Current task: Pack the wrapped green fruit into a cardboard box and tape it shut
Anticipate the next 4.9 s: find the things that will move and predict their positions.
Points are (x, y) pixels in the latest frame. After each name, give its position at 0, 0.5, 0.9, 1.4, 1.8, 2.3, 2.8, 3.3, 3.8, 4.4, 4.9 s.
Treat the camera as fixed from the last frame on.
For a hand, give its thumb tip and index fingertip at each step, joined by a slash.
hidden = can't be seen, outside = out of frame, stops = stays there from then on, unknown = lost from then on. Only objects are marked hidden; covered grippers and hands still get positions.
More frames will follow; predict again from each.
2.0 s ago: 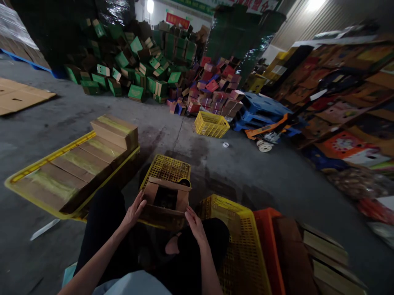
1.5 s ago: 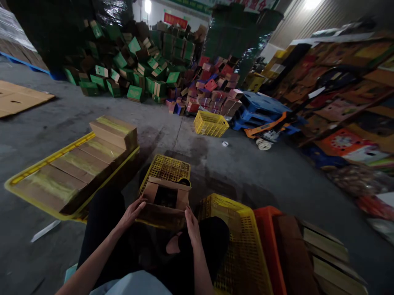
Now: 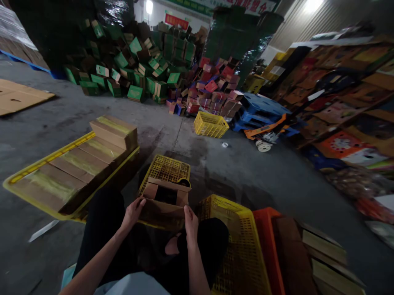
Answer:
left hand: (144, 200)/(145, 199) (143, 200)/(145, 197) (143, 200)/(144, 196) (143, 200)/(143, 196) (143, 199)/(143, 195) (143, 199)/(142, 194) (143, 198)/(142, 192) (147, 197)/(144, 191) (147, 197)/(144, 186) (159, 217)/(160, 196) (158, 219)/(160, 196)
right hand: (186, 206)/(185, 205) (187, 205)/(185, 205) (187, 203)/(185, 206) (187, 202)/(186, 206) (187, 201)/(186, 205) (187, 205)/(187, 205) (186, 207)/(190, 204) (186, 206)/(188, 203) (160, 213)/(167, 199) (167, 210)/(176, 198) (189, 190)/(193, 186)

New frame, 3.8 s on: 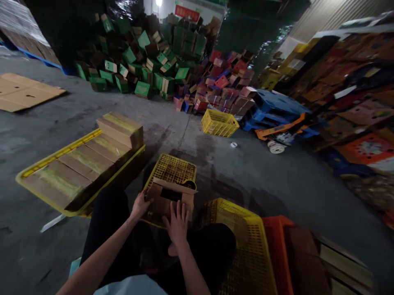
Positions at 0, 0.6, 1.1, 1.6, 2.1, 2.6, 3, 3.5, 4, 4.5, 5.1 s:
left hand: (150, 199)/(148, 188) (163, 220)/(164, 199) (161, 222)/(164, 198) (160, 222)/(164, 198) (161, 221)/(164, 200) (156, 207)/(159, 201) (148, 190)/(149, 191) stops
right hand: (164, 217)/(171, 203) (171, 214)/(180, 202) (194, 195)/(199, 190) (193, 200)/(197, 193) (191, 207)/(195, 198) (189, 210)/(193, 201) (189, 211)/(193, 201) (189, 212)/(194, 200) (191, 211)/(193, 201) (191, 209)/(192, 201) (189, 209)/(188, 203)

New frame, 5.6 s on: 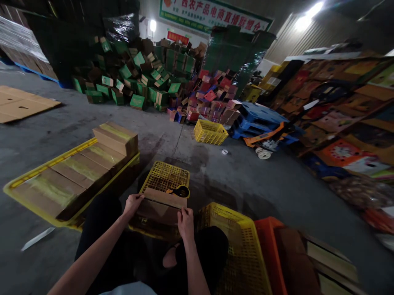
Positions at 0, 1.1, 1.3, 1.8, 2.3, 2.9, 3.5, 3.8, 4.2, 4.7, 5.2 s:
left hand: (143, 196)/(143, 196) (144, 198)/(144, 194) (144, 199)/(144, 194) (144, 199)/(144, 194) (147, 198)/(144, 190) (154, 198)/(149, 192) stops
right hand: (180, 211)/(180, 207) (178, 212)/(181, 207) (177, 213)/(181, 206) (174, 216)/(182, 208) (173, 216)/(181, 207) (180, 205)/(189, 201) (181, 206)/(189, 202) (181, 205)/(189, 200) (179, 204)/(186, 202) (170, 214)/(180, 195) (170, 223)/(177, 195)

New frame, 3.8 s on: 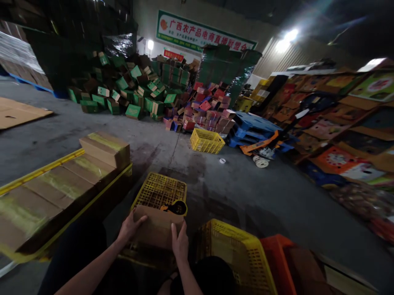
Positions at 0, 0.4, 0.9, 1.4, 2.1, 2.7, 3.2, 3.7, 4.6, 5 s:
right hand: (175, 225)/(185, 218) (174, 223)/(182, 220) (162, 238)/(175, 212) (163, 249)/(172, 212) unknown

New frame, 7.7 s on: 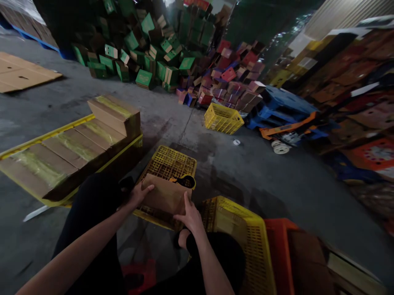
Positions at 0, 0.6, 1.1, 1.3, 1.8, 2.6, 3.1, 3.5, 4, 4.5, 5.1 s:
brown cardboard box: (164, 196) (163, 196) (166, 198) (168, 199) (167, 199) (164, 199) (154, 193) stops
orange and black tape dispenser: (185, 182) (185, 182) (185, 182) (183, 180) (180, 179) (166, 185) (164, 183) (163, 182) (160, 181) (162, 181) (158, 181)
left hand: (152, 185)/(149, 180) (152, 186)/(149, 180) (153, 186)/(150, 179) (153, 185)/(149, 179) (154, 186)/(149, 180) (151, 181)/(146, 173) (145, 173)/(147, 177) (149, 175)/(150, 177) stops
right hand: (176, 217)/(187, 191) (171, 215)/(181, 193) (187, 184)/(188, 180) (184, 184)/(184, 182) (181, 183)/(184, 179) (168, 185)/(168, 187) (165, 184)/(166, 186) (164, 183)/(165, 186) (162, 182)/(162, 184) (162, 182)/(162, 184) (159, 181)/(162, 185)

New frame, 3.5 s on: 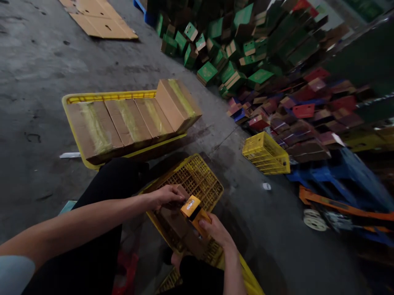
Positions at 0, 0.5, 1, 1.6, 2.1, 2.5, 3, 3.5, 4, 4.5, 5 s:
orange and black tape dispenser: (197, 216) (195, 214) (196, 214) (194, 212) (195, 213) (197, 216) (194, 215) (195, 216) (194, 216) (189, 210) (189, 211)
left hand: (187, 200)/(185, 200) (185, 198)/(184, 197) (183, 199)/(183, 199) (184, 196)/(180, 198) (184, 196)/(180, 197) (181, 190)/(177, 191) (179, 186)/(176, 188) (180, 188)/(175, 189) (170, 181)/(168, 182) (162, 178)/(161, 179) (164, 184)/(161, 186)
right hand: (199, 221)/(193, 216) (198, 219)/(191, 213) (197, 217)/(191, 212) (196, 215)/(191, 214) (196, 215)/(192, 218) (199, 216)/(194, 219) (197, 217)/(192, 220) (197, 217)/(194, 224) (196, 217)/(193, 223) (190, 209)/(189, 219) (191, 211)/(190, 220)

